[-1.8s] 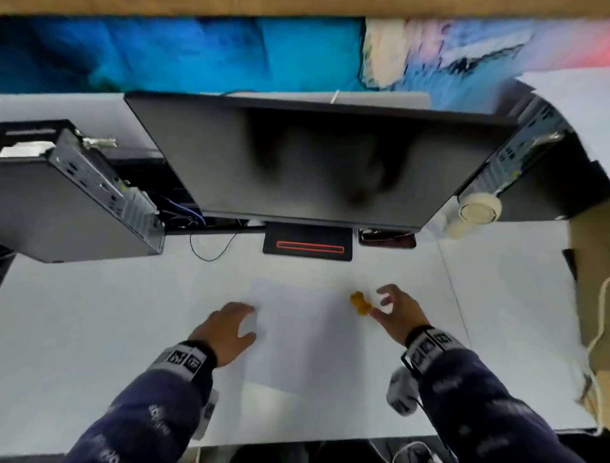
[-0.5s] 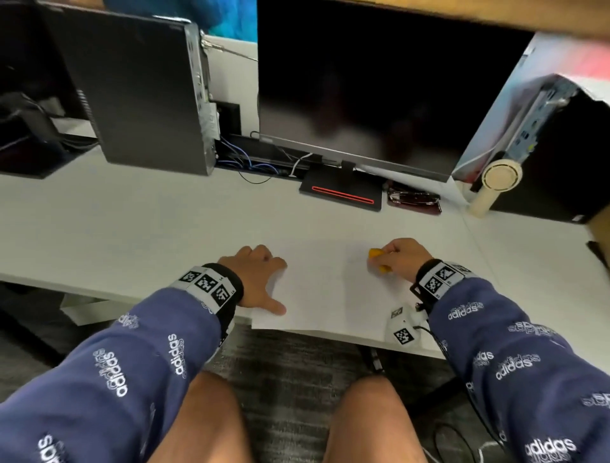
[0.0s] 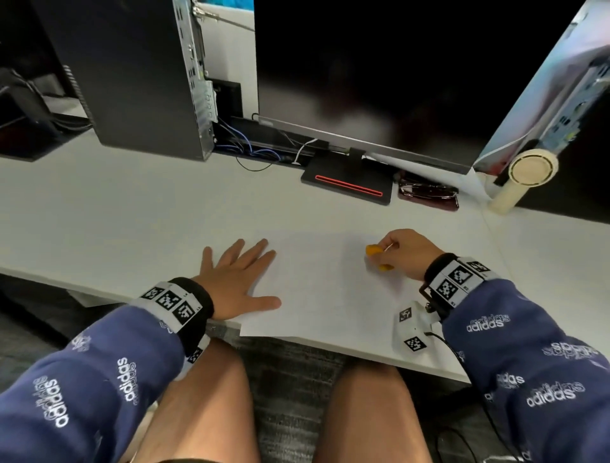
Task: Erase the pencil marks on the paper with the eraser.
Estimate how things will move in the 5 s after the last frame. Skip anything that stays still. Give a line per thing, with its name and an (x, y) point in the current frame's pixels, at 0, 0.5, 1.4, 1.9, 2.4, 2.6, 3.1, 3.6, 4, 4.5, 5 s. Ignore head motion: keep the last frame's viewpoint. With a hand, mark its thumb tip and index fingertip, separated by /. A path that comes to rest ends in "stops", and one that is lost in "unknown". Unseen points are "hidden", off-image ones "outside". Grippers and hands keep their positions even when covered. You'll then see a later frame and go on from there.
orange eraser: (377, 256) (389, 274) (366, 252) (304, 264) (298, 249) (294, 243) (292, 248) (296, 249) (280, 253) (292, 255) (303, 238)
white sheet of paper: (315, 285) (323, 289) (313, 302) (315, 296) stops
left hand: (280, 302)/(273, 250) (289, 302)/(280, 256) (291, 285)/(289, 244) (283, 301)/(282, 242) (283, 301)/(284, 241) (282, 303)/(283, 241) (285, 304)/(280, 243) (268, 307)/(278, 253) (259, 315)/(290, 270) (256, 320)/(292, 268) (261, 317)/(299, 266)
right hand: (367, 255)/(377, 254) (381, 275)/(390, 274) (358, 253)/(372, 253) (294, 270)/(310, 263) (292, 254)/(305, 249) (291, 241)/(300, 239) (288, 246)/(300, 248) (287, 247)/(300, 248) (276, 254)/(286, 253) (286, 255)/(297, 257) (297, 233)/(310, 237)

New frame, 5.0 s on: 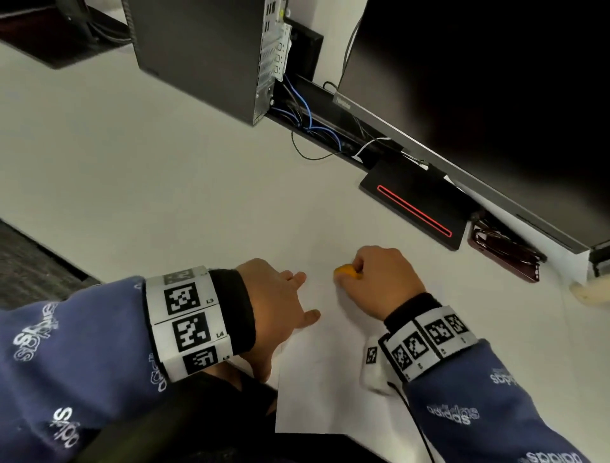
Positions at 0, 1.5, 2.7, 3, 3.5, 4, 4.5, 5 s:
orange eraser: (346, 273) (326, 303) (378, 302) (375, 301) (360, 281) (321, 315) (367, 284) (340, 314)
white sheet of paper: (351, 351) (365, 343) (379, 360) stops
left hand: (272, 372)/(333, 311) (279, 376)/(332, 313) (311, 319)/(362, 257) (297, 327)/(369, 272) (296, 327)/(359, 265) (297, 331)/(367, 269) (299, 331)/(369, 264) (297, 334)/(369, 264)
right hand: (342, 266)/(355, 275) (318, 299)/(332, 310) (367, 296)/(384, 308) (367, 295)/(382, 305) (355, 275)/(364, 285) (315, 316)/(328, 328) (361, 280)/(370, 290) (335, 311)/(350, 316)

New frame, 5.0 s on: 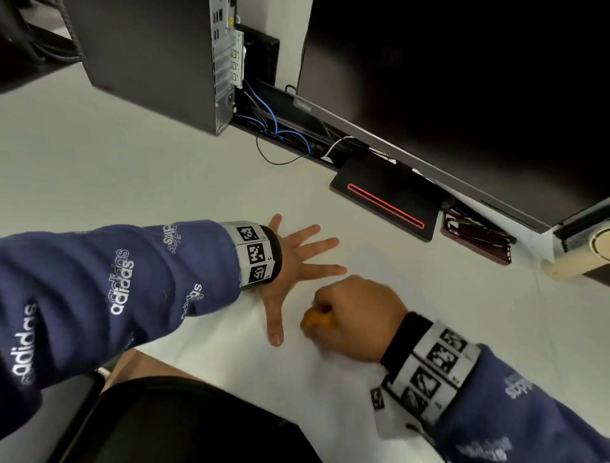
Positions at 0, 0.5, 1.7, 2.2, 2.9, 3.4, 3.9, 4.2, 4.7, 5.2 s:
orange eraser: (316, 319) (355, 282) (369, 283) (342, 283) (343, 276) (341, 290) (375, 295) (373, 294) stops
left hand: (276, 344)/(343, 264) (279, 341)/(343, 263) (280, 342)/(343, 263) (276, 342)/(341, 262) (277, 343)/(340, 259) (278, 342)/(341, 261) (284, 345)/(336, 271) (306, 374)/(323, 295) (327, 417)/(341, 311) (323, 423)/(333, 303)
right hand: (310, 316)/(327, 319) (346, 278)/(362, 287) (358, 281)/(379, 290) (335, 277)/(350, 286) (337, 271)/(354, 280) (333, 286)/(350, 298) (364, 289)/(383, 301) stops

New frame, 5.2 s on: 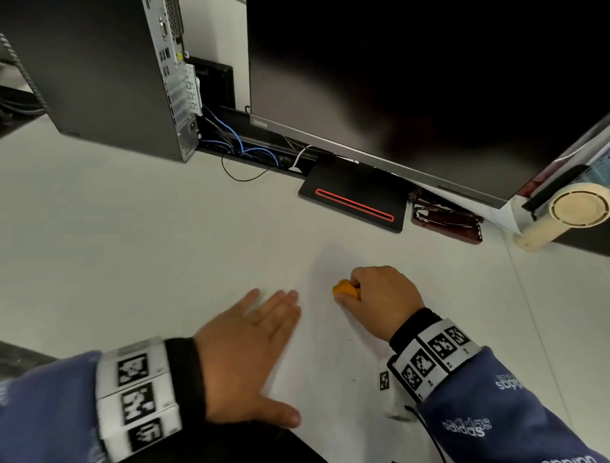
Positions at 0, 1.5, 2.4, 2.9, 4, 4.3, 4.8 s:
orange eraser: (345, 289) (345, 289) (343, 288) (342, 289) (328, 268) (321, 281) (303, 299)
left hand: (304, 420)/(306, 303) (325, 395)/(332, 302) (314, 424)/(312, 317) (329, 368)/(328, 287) (298, 318)/(327, 250) stops
right hand: (338, 284)/(358, 297) (337, 284)/(357, 295) (337, 283)/(358, 297) (336, 283)/(357, 294) (318, 264)/(329, 262) (313, 279)/(319, 272) (300, 301)/(306, 302)

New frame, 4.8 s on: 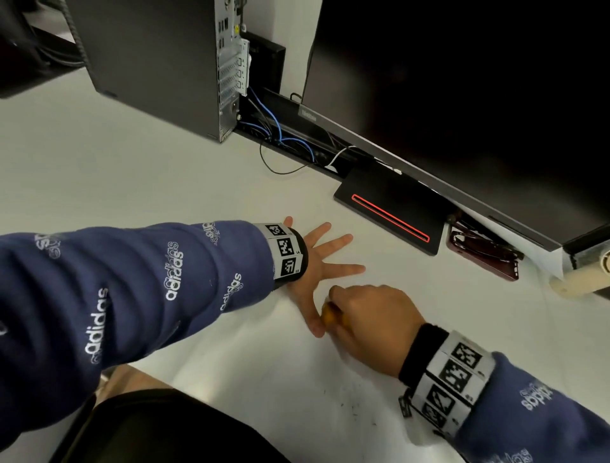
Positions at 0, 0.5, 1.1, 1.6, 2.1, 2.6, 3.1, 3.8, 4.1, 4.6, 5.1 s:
orange eraser: (331, 314) (360, 283) (344, 319) (364, 277) (348, 325) (418, 341) (402, 331) (393, 311) (377, 292) (362, 287) (343, 297)
white sheet of paper: (355, 382) (355, 382) (355, 382) (355, 382) (355, 382) (354, 381) (371, 389) (355, 364) (354, 356) (347, 355) (347, 355)
left hand: (321, 334)/(359, 263) (320, 335)/(359, 261) (320, 336)/(358, 262) (318, 336)/(359, 260) (320, 336)/(358, 262) (321, 337)/(355, 271) (333, 351)/(350, 278) (323, 326)/(370, 276) (326, 333)/(368, 271) (320, 334)/(363, 278) (320, 334)/(359, 272)
right hand: (329, 317)/(333, 318) (349, 287)/(362, 288) (333, 326)/(346, 322) (351, 279)/(365, 282) (337, 328)/(352, 327) (405, 336)/(421, 349) (392, 323)/(415, 340) (386, 304)/(403, 316) (372, 287)/(384, 284) (359, 290)/(364, 279) (333, 295)/(345, 299)

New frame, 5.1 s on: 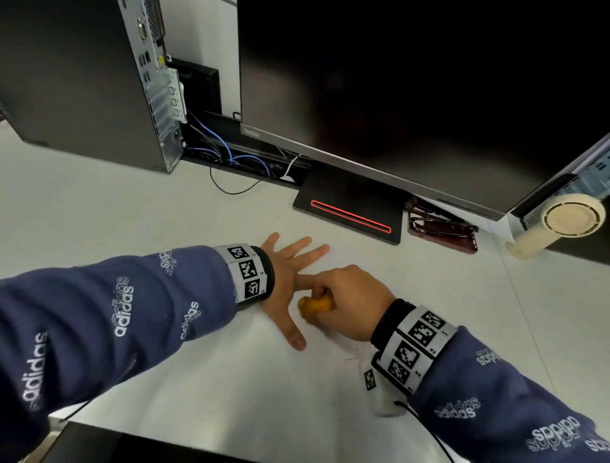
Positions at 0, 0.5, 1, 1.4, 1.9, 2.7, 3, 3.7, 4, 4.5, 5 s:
orange eraser: (315, 305) (309, 298) (319, 312) (335, 290) (322, 313) (313, 317) (304, 319) (344, 293) (347, 294) (350, 300) (335, 331)
left hand: (300, 347)/(330, 275) (298, 351)/(331, 274) (297, 352)/(334, 267) (297, 352)/(333, 266) (297, 354)/(332, 268) (297, 355)/(333, 268) (297, 353)/(333, 268) (298, 351)/(333, 266) (301, 355)/(335, 266) (314, 359)/(343, 277) (303, 364)/(346, 281)
right hand: (305, 305)/(316, 307) (301, 299)/(314, 307) (314, 309)/(332, 314) (328, 288)/(342, 295) (320, 314)/(335, 319) (313, 319)/(321, 324) (306, 321)/(314, 324) (340, 294)/(357, 298) (340, 294)/(361, 298) (342, 304)/(353, 298) (324, 333)/(340, 334)

